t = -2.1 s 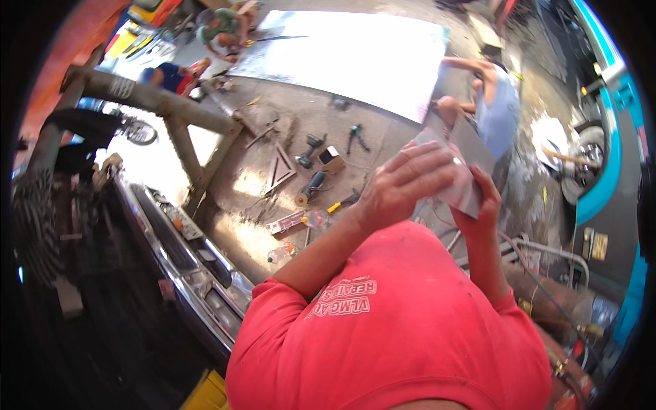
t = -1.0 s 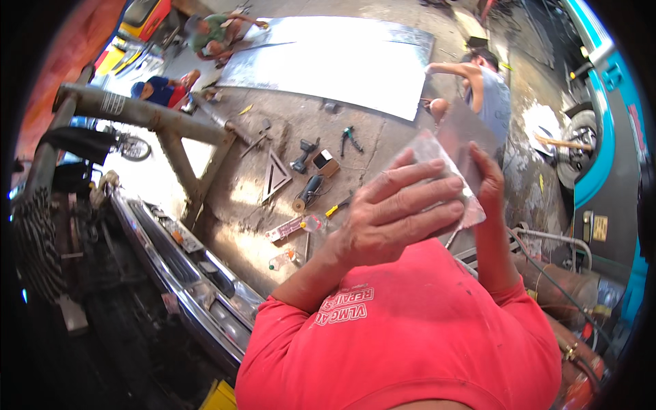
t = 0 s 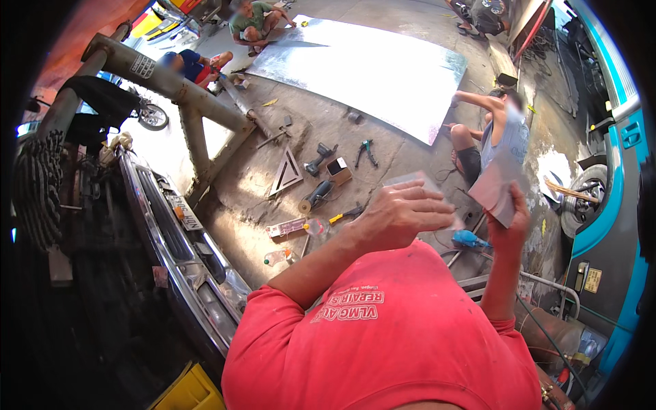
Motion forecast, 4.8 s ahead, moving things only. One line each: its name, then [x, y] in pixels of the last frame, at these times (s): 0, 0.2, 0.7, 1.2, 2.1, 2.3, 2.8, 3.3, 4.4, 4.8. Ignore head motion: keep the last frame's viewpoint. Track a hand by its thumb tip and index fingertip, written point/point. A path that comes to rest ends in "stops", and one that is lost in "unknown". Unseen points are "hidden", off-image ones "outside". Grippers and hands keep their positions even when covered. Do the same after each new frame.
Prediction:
small metal putty spreader: [422, 195] [483, 212] [424, 177] [420, 199] [418, 180] [429, 175] [477, 206] [421, 186] [418, 196] [416, 195]
metal mixing plate with pink filler: [499, 187] [493, 170] [496, 196] [476, 192] [497, 195] [465, 200] [482, 166] [479, 188] [482, 197] [476, 195]
left hand: [437, 225]/[452, 221] [466, 239]/[487, 235] [411, 181]/[443, 175] [436, 228]/[449, 225] [396, 186]/[423, 180] [426, 192]/[444, 191] [460, 237]/[478, 233] [405, 192]/[424, 184] [403, 200]/[420, 196] [401, 201]/[415, 196]
right hand: [513, 188]/[503, 178] [504, 191]/[487, 182] [513, 197]/[500, 187] [493, 189]/[484, 183] [508, 206]/[501, 195] [464, 210]/[464, 196] [495, 183]/[476, 178] [493, 194]/[484, 192] [495, 202]/[489, 193] [492, 198]/[484, 195]

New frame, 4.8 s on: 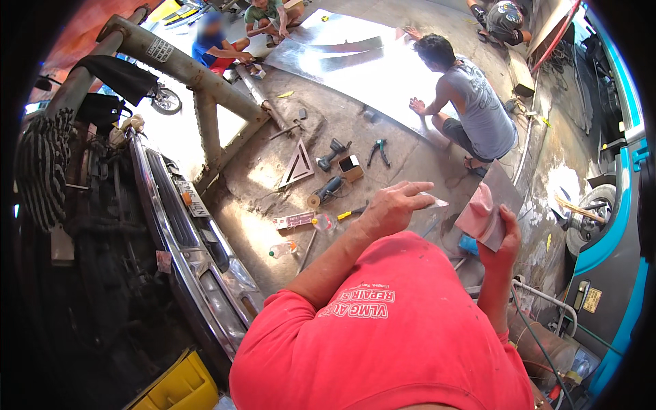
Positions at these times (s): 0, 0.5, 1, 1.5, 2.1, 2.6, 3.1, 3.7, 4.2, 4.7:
small metal putty spreader: [432, 201] [428, 203] [429, 205] [442, 203] [445, 202] [460, 171] [481, 193] [445, 200] [476, 196] [468, 200]
metal mixing plate with pink filler: [490, 205] [487, 211] [491, 214] [495, 205] [513, 214] [502, 190] [501, 222] [492, 212] [496, 228] [494, 223]
left hand: [416, 205]/[431, 202] [411, 207]/[428, 203] [413, 206]/[431, 200] [455, 229]/[470, 229] [440, 207]/[457, 205] [465, 202]/[481, 198] [470, 213]/[490, 206] [451, 226]/[466, 222] [466, 226]/[487, 216] [469, 224]/[488, 224]
right hand: [505, 209]/[498, 206] [502, 213]/[496, 210] [506, 218]/[500, 213] [497, 210]/[503, 195] [518, 221]/[514, 210] [497, 205]/[506, 189] [512, 209]/[503, 197] [504, 213]/[501, 207] [508, 236]/[495, 223] [494, 232]/[503, 220]

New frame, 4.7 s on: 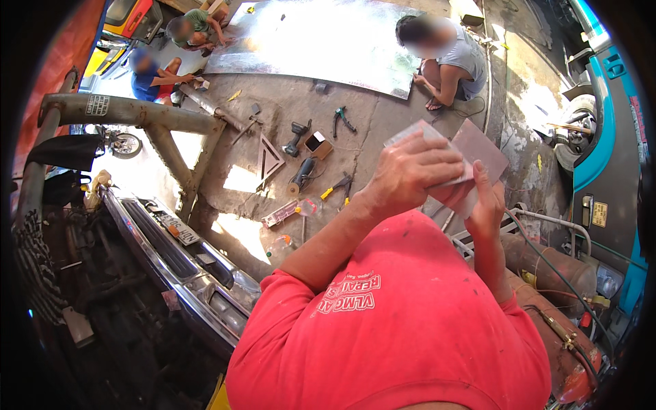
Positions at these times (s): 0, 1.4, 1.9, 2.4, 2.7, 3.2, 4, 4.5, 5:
small metal putty spreader: [430, 152] [415, 144] [444, 140] [427, 120] [414, 169] [397, 153] [427, 152] [425, 136] [439, 159]
metal mixing plate with pink filler: [472, 166] [467, 145] [474, 162] [492, 164] [488, 155] [498, 158] [501, 136] [473, 140] [487, 162]
left hand: [439, 178]/[460, 173] [428, 175]/[444, 168] [445, 178]/[462, 166] [434, 150]/[454, 142] [431, 195]/[447, 192] [414, 166]/[429, 160] [435, 199]/[458, 192] [426, 163]/[453, 158] [443, 183]/[462, 184]
right hand: [474, 176]/[481, 160] [472, 156]/[473, 149] [494, 166]/[481, 157] [508, 174]/[501, 154] [500, 161]/[503, 146] [505, 174]/[501, 150] [513, 143]/[502, 133] [483, 149]/[476, 141] [506, 154]/[493, 147]

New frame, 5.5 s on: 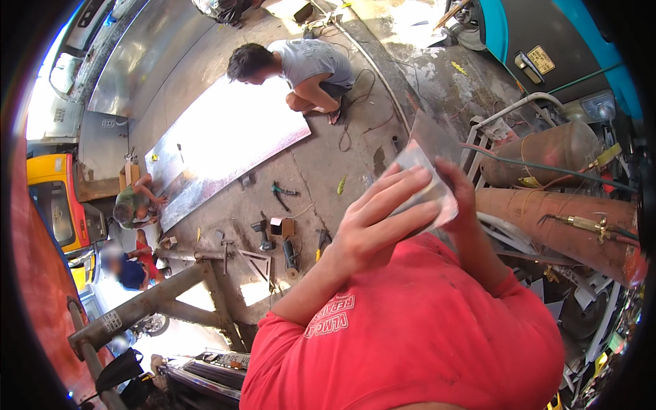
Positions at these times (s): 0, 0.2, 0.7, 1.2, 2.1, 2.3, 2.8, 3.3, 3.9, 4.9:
small metal putty spreader: [422, 187] [413, 143] [406, 51] outside outside outside hidden outside outside outside
metal mixing plate with pink filler: [436, 149] [475, 143] [476, 31] outside outside outside outside hidden hidden outside
left hand: [404, 218]/[418, 199] [408, 162]/[426, 148] [395, 58]/[405, 48] outside outside outside unknown
right hand: [445, 158]/[428, 149] [487, 142]/[471, 129] [486, 29]/[478, 25] outside outside outside unknown

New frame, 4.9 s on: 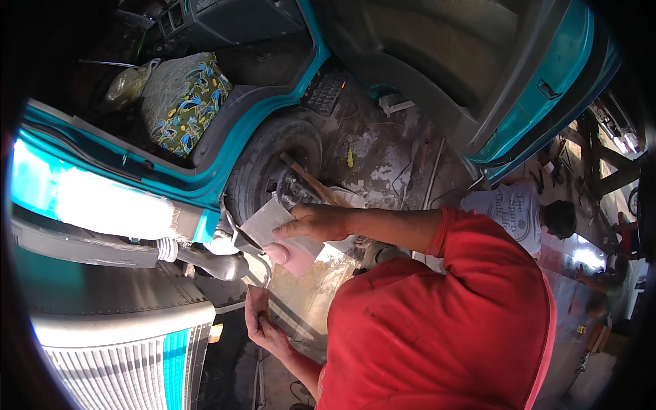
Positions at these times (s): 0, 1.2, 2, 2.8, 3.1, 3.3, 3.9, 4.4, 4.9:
small metal putty spreader: [257, 303] [227, 265] [199, 249] [196, 229] [203, 217] [194, 212] [194, 221] [212, 223] [89, 201]
metal mixing plate with pink filler: [285, 238] [229, 203] [218, 209] [211, 196] [203, 164] [210, 187] [201, 180] [195, 172] [221, 150]
left hand: [262, 314]/[248, 292] [241, 267]/[221, 251] [216, 256]/[200, 242] [214, 234]/[201, 219] [221, 222]/[209, 211] [214, 225]/[195, 210] [213, 228]/[198, 216] [223, 233]/[213, 224] [93, 225]/[80, 189]
right hand: [275, 234]/[279, 232] [223, 199]/[221, 210] [215, 202]/[211, 210] [213, 191]/[206, 192] [201, 157]/[196, 164] [209, 178]/[200, 190] [199, 172]/[191, 180] [202, 167]/[191, 168] [226, 145]/[221, 141]

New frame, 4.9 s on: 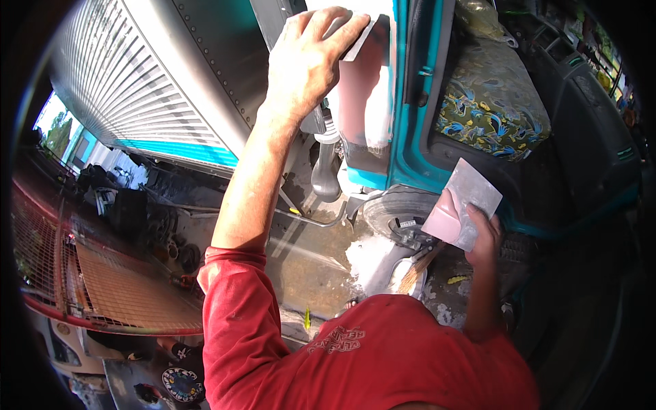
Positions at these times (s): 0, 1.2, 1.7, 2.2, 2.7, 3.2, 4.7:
small metal putty spreader: [357, 37] [373, 103] [365, 82] [372, 135] [361, 97] [384, 107] [318, 138]
metal mixing plate with pink filler: [462, 204] [466, 225] [461, 222] [465, 227] [464, 227] [459, 226] [466, 187]
left hand: [324, 52]/[369, 17] [366, 112]/[387, 89] [353, 90]/[382, 63] [364, 140]/[388, 123] [342, 110]/[375, 83] [371, 113]/[399, 94] [328, 144]/[329, 137]
right hand: [469, 213]/[471, 199] [475, 230]/[470, 224] [471, 224]/[468, 214] [477, 228]/[473, 219] [475, 229]/[470, 218] [470, 228]/[464, 221] [483, 180]/[476, 172]

